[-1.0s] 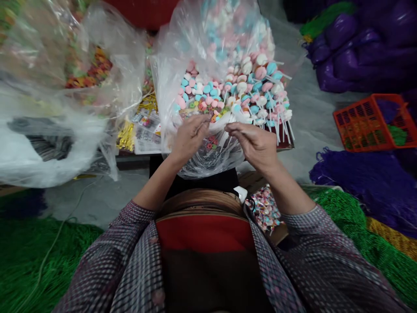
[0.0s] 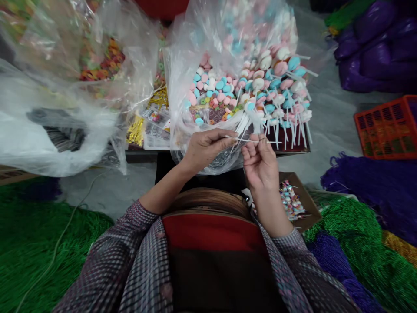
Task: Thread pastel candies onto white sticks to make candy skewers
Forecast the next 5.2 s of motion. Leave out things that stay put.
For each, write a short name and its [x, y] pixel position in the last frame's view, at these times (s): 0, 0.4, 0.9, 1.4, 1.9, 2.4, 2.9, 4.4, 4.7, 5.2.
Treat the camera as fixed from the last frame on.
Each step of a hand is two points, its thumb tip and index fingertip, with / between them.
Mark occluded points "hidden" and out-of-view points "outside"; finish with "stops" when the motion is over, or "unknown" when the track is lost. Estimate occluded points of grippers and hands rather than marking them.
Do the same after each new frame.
white stick: [255, 141] [267, 142] [251, 111] [242, 120] [232, 115] [235, 116] [233, 134] [237, 136] stops
pink round candy: hidden hidden [228, 101] [213, 100] [223, 116] [221, 119] [213, 116] [234, 127] stops
left hand: [237, 140]/[236, 139] [236, 138]/[239, 132] [224, 105]/[225, 100] [212, 106]/[214, 99] [218, 113]/[212, 114] [223, 115]/[219, 120] [214, 117]/[214, 114] [212, 111]/[219, 109] [209, 103]/[209, 105] [211, 110]/[215, 111]
right hand: [262, 139]/[252, 133] [293, 109]/[277, 104] [244, 103]/[235, 106] [236, 112]/[231, 126] [219, 111]/[222, 122] [220, 112]/[222, 115] [226, 126]/[219, 132] [233, 131]/[229, 139] [239, 131]/[233, 139] [238, 134]/[231, 143]

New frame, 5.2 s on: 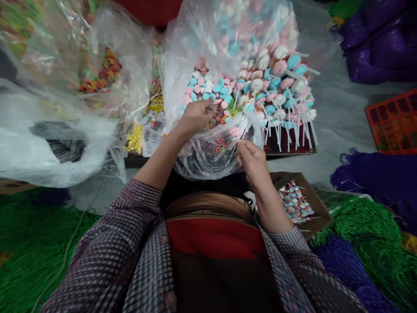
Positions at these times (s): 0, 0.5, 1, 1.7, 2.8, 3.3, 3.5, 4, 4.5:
white stick: [238, 141] [241, 141] [233, 143] [234, 144] [243, 144] [242, 144] [243, 144] [227, 145] [231, 147]
pink round candy: [235, 132] [238, 132] [230, 135] [230, 136] [242, 137] [240, 137] [241, 137] [224, 140] [228, 141]
red gummy candy: hidden hidden hidden [221, 113] [241, 131] [239, 130] [239, 130] [220, 133] [224, 135]
left hand: [210, 114]/[214, 114] [216, 120]/[218, 121] [220, 111]/[213, 111] [222, 113]/[215, 114] [185, 111]/[186, 107] [186, 102]/[188, 102] [186, 106]/[189, 103] [213, 111]/[211, 109] [216, 116]/[214, 112]
right hand: [237, 139]/[231, 147] [238, 140]/[233, 148] [230, 145]/[223, 142] [231, 146]/[222, 145] [241, 141]/[238, 155] [240, 141]/[233, 150] [238, 142]/[233, 152] [222, 144]/[219, 156] [228, 148]/[224, 156]

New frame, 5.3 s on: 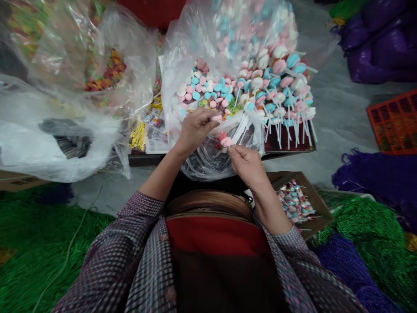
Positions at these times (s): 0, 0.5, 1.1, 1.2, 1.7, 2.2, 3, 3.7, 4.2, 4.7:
white stick: [229, 148] [233, 145] [248, 140] [246, 140] [249, 142] [248, 143] [233, 144] [237, 140] [242, 141] [244, 141]
pink round candy: [226, 142] [231, 140] [247, 134] [245, 134] [247, 136] [247, 137] [230, 138] [236, 134] [241, 135] [243, 135]
red gummy candy: [223, 136] [227, 135] [245, 128] [244, 128] [247, 130] [246, 131] [228, 132] [235, 128] [240, 129] [242, 129]
pink round candy: [216, 118] [222, 124] [245, 123] [243, 123] [247, 124] [245, 125] [226, 127] [234, 122] [238, 124] [241, 124]
green gummy candy: hidden hidden hidden hidden hidden hidden [219, 113] [232, 117] [238, 117] [240, 117]
left hand: [218, 121]/[220, 115] [223, 126]/[226, 119] [209, 109]/[217, 107] [205, 105]/[208, 108] [199, 101]/[200, 101] [200, 105]/[199, 105] [217, 113]/[221, 109] [208, 97]/[211, 97] [191, 93]/[195, 92] [187, 90]/[189, 90]
right hand: [226, 147]/[225, 158] [228, 142]/[227, 155] [241, 134]/[236, 145] [242, 135]/[236, 146] [246, 137]/[238, 146] [245, 139]/[236, 148] [228, 141]/[229, 157] [233, 136]/[230, 147] [240, 137]/[235, 149] [242, 138]/[234, 146]

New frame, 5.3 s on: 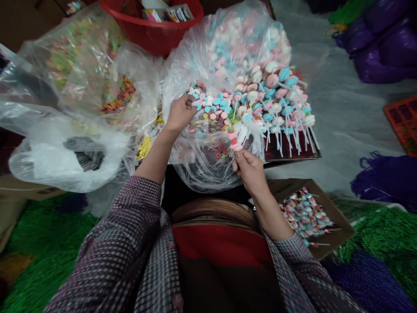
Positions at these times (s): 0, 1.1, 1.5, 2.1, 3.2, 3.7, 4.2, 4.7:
white stick: [238, 152] [244, 141] [241, 157] [236, 167] [229, 162] [231, 160] [226, 152] hidden
pink round candy: [237, 147] [244, 133] [239, 151] [233, 161] [227, 158] [228, 156] [223, 148] hidden
red gummy candy: [234, 141] [244, 126] [235, 143] [229, 155] [224, 151] [225, 151] [221, 142] hidden
pink round candy: [233, 136] [244, 119] [233, 137] [226, 150] [222, 146] [223, 146] [218, 137] hidden
green gummy candy: [231, 130] [244, 111] [231, 130] [222, 145] [219, 140] [220, 142] [215, 133] hidden
blue and pink round candy: [195, 104] [231, 142] [215, 131] [218, 136] [214, 133] [215, 138] [212, 129] hidden
left hand: [195, 111]/[197, 105] [233, 147]/[231, 145] [216, 130]/[213, 139] [213, 140]/[215, 137] unknown
right hand: [235, 150]/[231, 160] [231, 139]/[235, 143] [238, 155]/[232, 164] [232, 166]/[233, 178] [230, 164]/[229, 175] [228, 160]/[229, 174] [226, 157]/[222, 165] unknown

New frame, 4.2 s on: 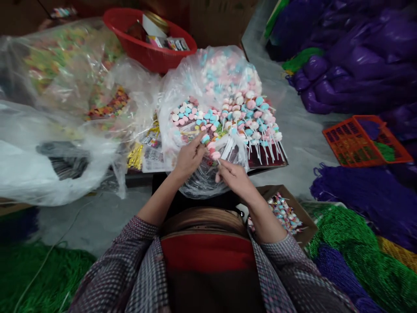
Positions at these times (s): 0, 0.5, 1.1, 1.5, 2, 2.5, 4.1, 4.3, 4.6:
white stick: hidden hidden hidden [224, 158] [213, 152] [220, 159] [216, 139] [207, 131] [201, 126]
left hand: [200, 145]/[205, 133] [193, 145]/[197, 138] [193, 145]/[199, 140] [194, 144]/[199, 141] [211, 154]/[216, 152] [221, 151]/[217, 152] [195, 123]/[194, 122] [194, 118]/[190, 119] [193, 127]/[191, 127]

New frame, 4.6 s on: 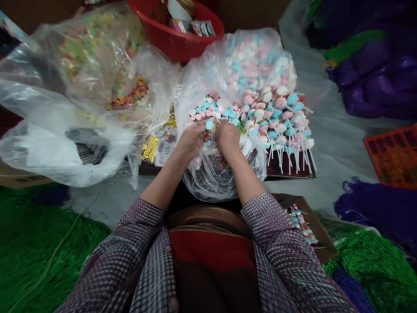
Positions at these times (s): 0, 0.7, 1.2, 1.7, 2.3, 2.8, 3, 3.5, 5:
white stick: [218, 123] [228, 135] [222, 143] [239, 139] [227, 155] [235, 173] [235, 171] [237, 169] [242, 152]
blue and pink round candy: [210, 125] [217, 133] [216, 134] [217, 134] [220, 139] [225, 146] [225, 145] [237, 159] [240, 143]
left hand: [210, 124]/[208, 123] [219, 127]/[219, 133] [220, 130]/[215, 134] [222, 135]/[216, 132] [222, 140]/[219, 137] [230, 147]/[226, 143] [225, 147]/[225, 143] [229, 158]/[239, 158] [218, 138]/[220, 138]
right hand: [221, 126]/[219, 126] [220, 131]/[221, 135] [215, 137]/[214, 135] [229, 143]/[223, 137] [222, 159]/[213, 158] [224, 159]/[219, 168] [225, 164]/[223, 175] [232, 158]/[232, 169] [234, 149]/[228, 153]

